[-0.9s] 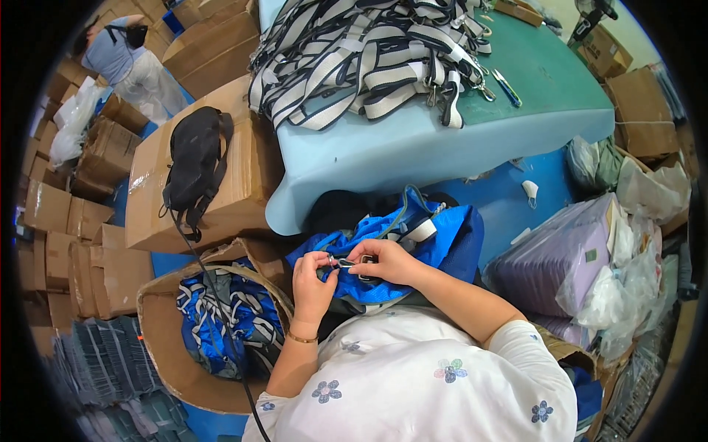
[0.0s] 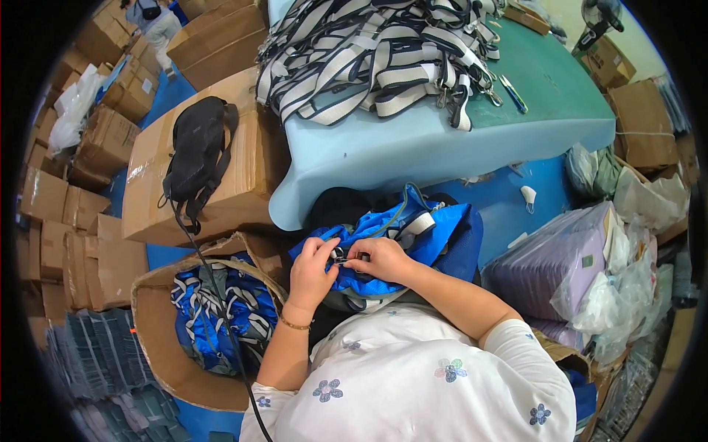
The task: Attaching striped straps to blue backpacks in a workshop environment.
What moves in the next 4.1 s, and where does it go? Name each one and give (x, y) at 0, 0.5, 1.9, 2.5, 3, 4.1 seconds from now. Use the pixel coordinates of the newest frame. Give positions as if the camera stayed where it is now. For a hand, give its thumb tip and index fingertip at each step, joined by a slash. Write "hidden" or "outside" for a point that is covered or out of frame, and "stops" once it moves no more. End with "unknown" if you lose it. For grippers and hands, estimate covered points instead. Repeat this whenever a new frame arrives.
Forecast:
blue backpack: (378, 250) (378, 250) (390, 253) (382, 251) (398, 257) (426, 262)
striped strap with metal clips: (412, 229) (411, 225) (417, 231) (416, 229) hidden (445, 213)
left hand: (334, 265)/(335, 239) (335, 256)/(340, 244) (375, 265)/(374, 249) (407, 266)/(400, 254) (436, 270)/(433, 216) (298, 229)/(313, 216)
right hand: (346, 267)/(353, 258) (346, 261)/(353, 254) (445, 233)/(450, 222) (450, 234)/(455, 226) (473, 240)/(492, 232) (514, 273)/(522, 237)

